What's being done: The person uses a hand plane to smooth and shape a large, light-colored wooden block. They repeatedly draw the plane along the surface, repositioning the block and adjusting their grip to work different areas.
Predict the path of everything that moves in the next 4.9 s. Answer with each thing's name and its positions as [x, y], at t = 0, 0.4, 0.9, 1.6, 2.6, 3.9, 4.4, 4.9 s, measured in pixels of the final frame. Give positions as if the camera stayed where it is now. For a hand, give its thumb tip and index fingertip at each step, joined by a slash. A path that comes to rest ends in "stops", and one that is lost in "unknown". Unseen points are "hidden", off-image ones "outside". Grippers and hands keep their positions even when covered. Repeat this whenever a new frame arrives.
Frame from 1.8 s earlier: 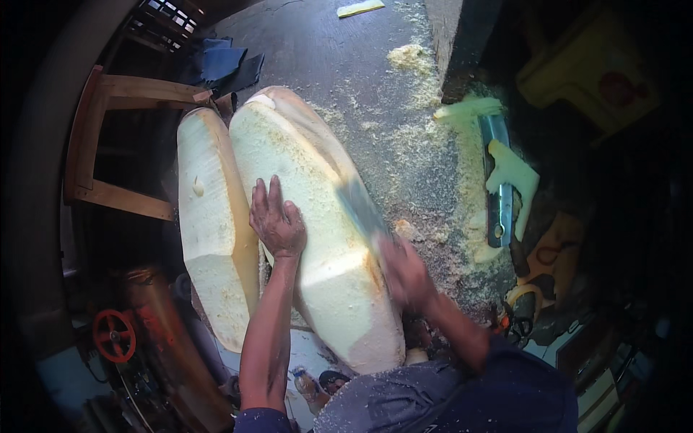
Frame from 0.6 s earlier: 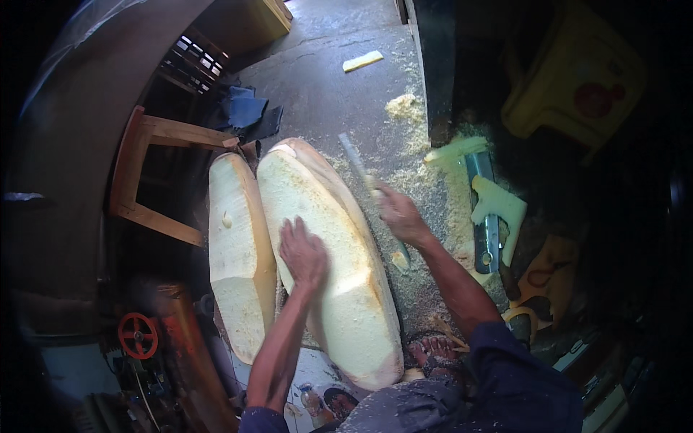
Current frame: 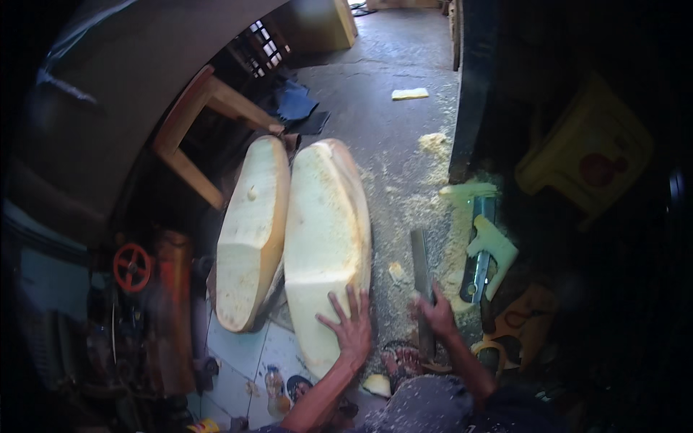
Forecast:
large pale foam seat block: [327, 251] [285, 295] [271, 346] [267, 341] [269, 342] [267, 337] stops
flat shiny metal rasp: [422, 290] [355, 232] [303, 321] [314, 293] [330, 281] stops
left hand: [359, 318]/[363, 290] [257, 380]/[281, 355] outside/[245, 419] outside/[246, 417] [227, 431]/[251, 419] [224, 425]/[249, 415] [225, 428]/[249, 412] outside/[254, 412]
right hand: [419, 297]/[428, 278] [362, 275]/[353, 241] [314, 337]/[295, 319] [326, 298]/[319, 280] [329, 298]/[324, 287] [338, 300]/[328, 286] [337, 292]/[328, 280] [323, 319]/[313, 303]

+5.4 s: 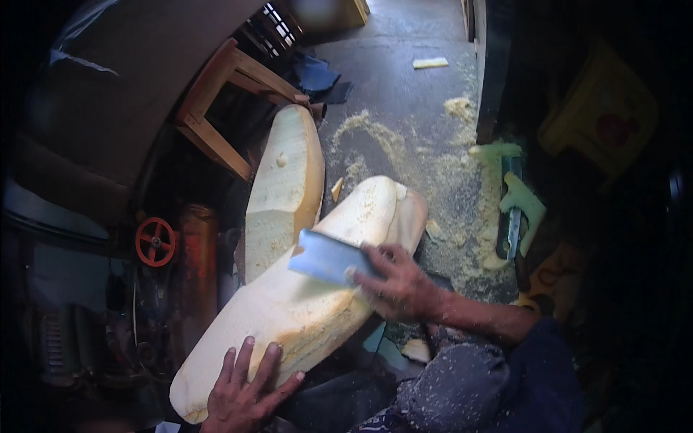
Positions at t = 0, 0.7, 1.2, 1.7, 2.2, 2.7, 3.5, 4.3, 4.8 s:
large pale foam seat block: [303, 298] [366, 242] [369, 258] [382, 296] [396, 295] [391, 291] [393, 287] [393, 296] [391, 290]
flat shiny metal rasp: [357, 268] [490, 240] [458, 218] [382, 271] [459, 185] [415, 227] [388, 314] [448, 186] [403, 237]
left hand: [280, 400]/[303, 379] [328, 299]/[321, 280] [337, 303]/[331, 287] [359, 369]/[311, 341] [380, 390]/[344, 361] [373, 393]/[325, 352] [378, 389]/[336, 357] [375, 385]/[336, 359] [373, 385]/[343, 361]
right hand: [381, 252]/[372, 239] [482, 237]/[479, 232] [452, 231]/[457, 203] [411, 217]/[396, 198] [427, 229]/[413, 208] [409, 257]/[389, 237] [406, 282]/[364, 277] [409, 238]/[401, 211] [419, 217]/[405, 195]

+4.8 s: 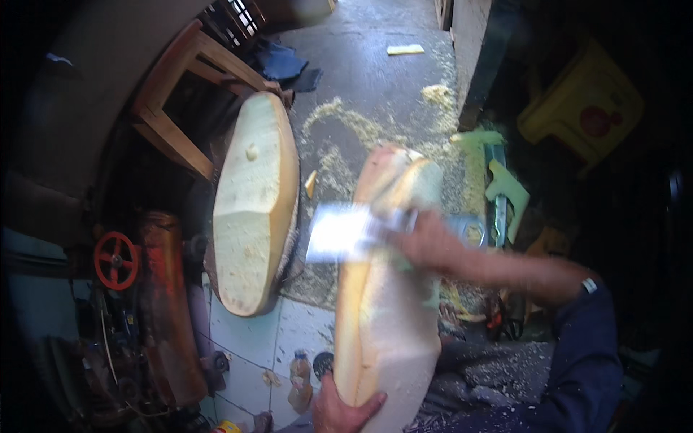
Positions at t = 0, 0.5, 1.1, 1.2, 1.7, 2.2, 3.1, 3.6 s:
flat shiny metal rasp: [392, 232] [398, 247] [402, 230] [393, 254] [410, 212] [440, 174] [432, 184] [396, 278]
left hand: [385, 394]/[346, 373] [390, 394]/[348, 372] [391, 388]/[345, 368] [392, 389]/[344, 368] [393, 392]/[347, 374] [391, 391]/[341, 367] [385, 395]/[335, 368] [385, 392]/[326, 361]
right hand: [408, 210]/[391, 187] [407, 234]/[383, 214] [408, 228]/[384, 204] [408, 226]/[385, 204] [410, 217]/[394, 191] [412, 204]/[397, 183] [402, 225]/[391, 201] [413, 218]/[390, 195]

